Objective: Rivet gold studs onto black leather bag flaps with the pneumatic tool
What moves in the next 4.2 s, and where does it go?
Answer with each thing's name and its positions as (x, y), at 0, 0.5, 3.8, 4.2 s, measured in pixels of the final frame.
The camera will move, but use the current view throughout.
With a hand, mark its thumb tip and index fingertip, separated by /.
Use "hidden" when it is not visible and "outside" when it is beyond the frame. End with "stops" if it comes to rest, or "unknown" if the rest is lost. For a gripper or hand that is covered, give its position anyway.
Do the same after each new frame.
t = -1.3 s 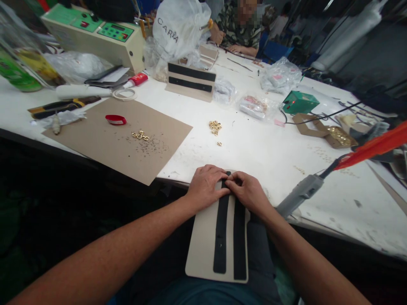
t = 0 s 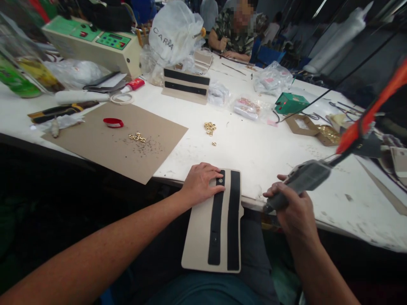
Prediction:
black and beige leather bag flap: (214, 222) (213, 224) (203, 209) (182, 210)
gray pneumatic tool with orange strap: (298, 185) (260, 154) hidden hidden
left hand: (223, 188)/(223, 178) (223, 189)/(223, 178) (139, 174)/(182, 169) (158, 198)/(166, 193)
right hand: (276, 180)/(278, 179) (228, 155)/(233, 160) (217, 204)/(213, 200) (152, 151)/(152, 145)

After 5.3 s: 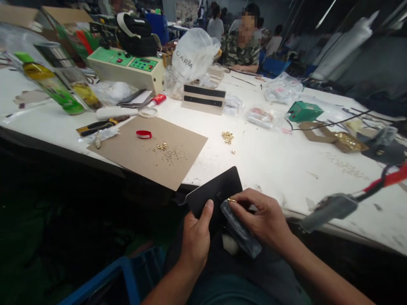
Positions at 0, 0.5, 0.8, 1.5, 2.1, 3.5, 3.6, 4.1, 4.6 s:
black and beige leather bag flap: (219, 208) (267, 225) (283, 229) (307, 263) (304, 282) (253, 230) (248, 225) stops
gold stud fitting: (230, 200) (274, 221) (292, 223) (302, 240) (314, 273) hidden hidden hidden hidden
left hand: (212, 201)/(212, 193) (269, 230)/(261, 218) (292, 244)/(278, 222) outside/(314, 257) (293, 258)/(259, 211) (254, 195)/(249, 185) (250, 190)/(247, 183) (244, 185)/(240, 162) (249, 189)/(251, 183)
right hand: (232, 204)/(230, 205) (276, 224)/(271, 222) (296, 227)/(296, 227) (305, 287)/(324, 256) (324, 297)/(331, 282) (258, 197)/(255, 198) (255, 192)/(253, 193) (254, 189)/(252, 187) (268, 193)/(267, 187)

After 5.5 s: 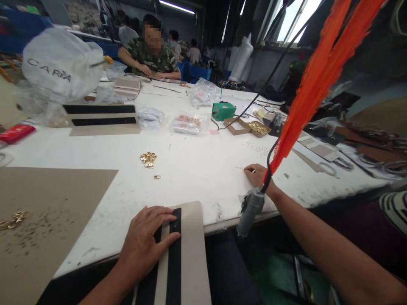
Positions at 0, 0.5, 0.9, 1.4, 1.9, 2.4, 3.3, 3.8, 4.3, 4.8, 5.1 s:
black and beige leather bag flap: (177, 267) (177, 267) (177, 268) (177, 275) (175, 276) (175, 277) (173, 288) outside outside stops
left hand: (176, 232)/(174, 220) (177, 231)/(175, 220) (177, 231)/(175, 220) (175, 232)/(174, 221) (177, 233)/(175, 221) (177, 233)/(175, 222) (177, 234)/(175, 223) (179, 241)/(176, 228) stops
right hand: (247, 171)/(244, 171) (250, 170)/(249, 169) (247, 170)/(246, 170) (244, 171)/(248, 172) (246, 173)/(247, 172) (245, 173)/(246, 174) (248, 177)/(248, 180) unknown

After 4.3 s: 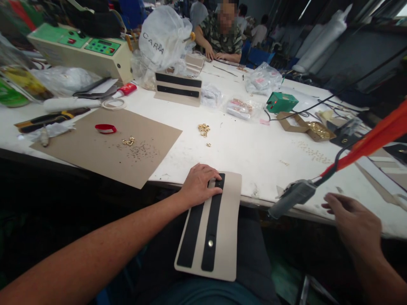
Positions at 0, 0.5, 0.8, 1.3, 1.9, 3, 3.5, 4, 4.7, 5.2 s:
gray pneumatic tool with orange strap: (293, 198) (293, 198) (293, 198) (293, 198) (293, 198) (261, 148) (254, 152) (248, 151) (245, 158) (272, 177)
right hand: (326, 196)/(319, 197) (227, 187)/(226, 188) (223, 184)/(221, 186) (222, 184)/(223, 186) (282, 212)/(286, 213) (236, 152)/(237, 162) (229, 154)/(231, 163) (222, 160)/(225, 167) (217, 166)/(223, 170) unknown

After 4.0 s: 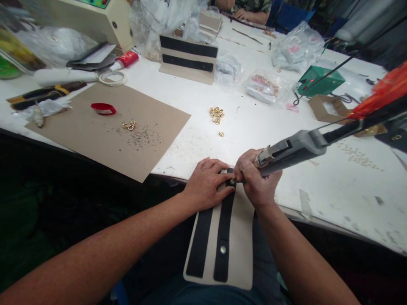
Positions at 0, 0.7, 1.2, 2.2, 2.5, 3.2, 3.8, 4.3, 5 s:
black and beige leather bag flap: (221, 231) (222, 235) (222, 235) (231, 238) (220, 232) (252, 259) (249, 272) (235, 229) (245, 236)
gray pneumatic tool with orange strap: (285, 154) (281, 168) (316, 196) (365, 233) stops
gold stud fitting: hidden hidden hidden hidden (231, 198) (272, 220) (274, 233) (241, 182) (262, 252)
small metal fastener: (232, 181) (232, 182) (232, 181) (237, 191) hidden hidden hidden hidden hidden
left hand: (232, 189)/(234, 178) (234, 189)/(234, 177) (234, 189)/(235, 178) (232, 196)/(229, 186) (232, 218)/(222, 196) (258, 235)/(260, 212) (254, 225)/(259, 217) (229, 189)/(237, 189) (260, 238)/(255, 220)
right hand: (241, 160)/(243, 169) (235, 169)/(242, 174) unknown

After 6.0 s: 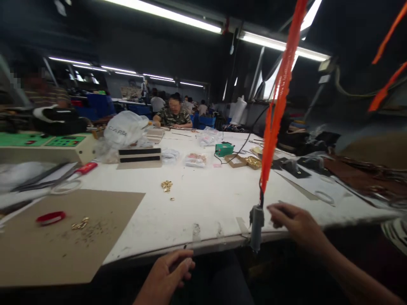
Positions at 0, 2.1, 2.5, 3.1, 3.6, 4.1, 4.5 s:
black and beige leather bag flap: (140, 158) (105, 241) outside outside outside outside (123, 298)
gold stud fitting: hidden hidden hidden (75, 239) (100, 231) (98, 249) (136, 272)
left hand: (194, 257)/(195, 255) (40, 272)/(98, 241) outside outside outside outside outside/(133, 282)

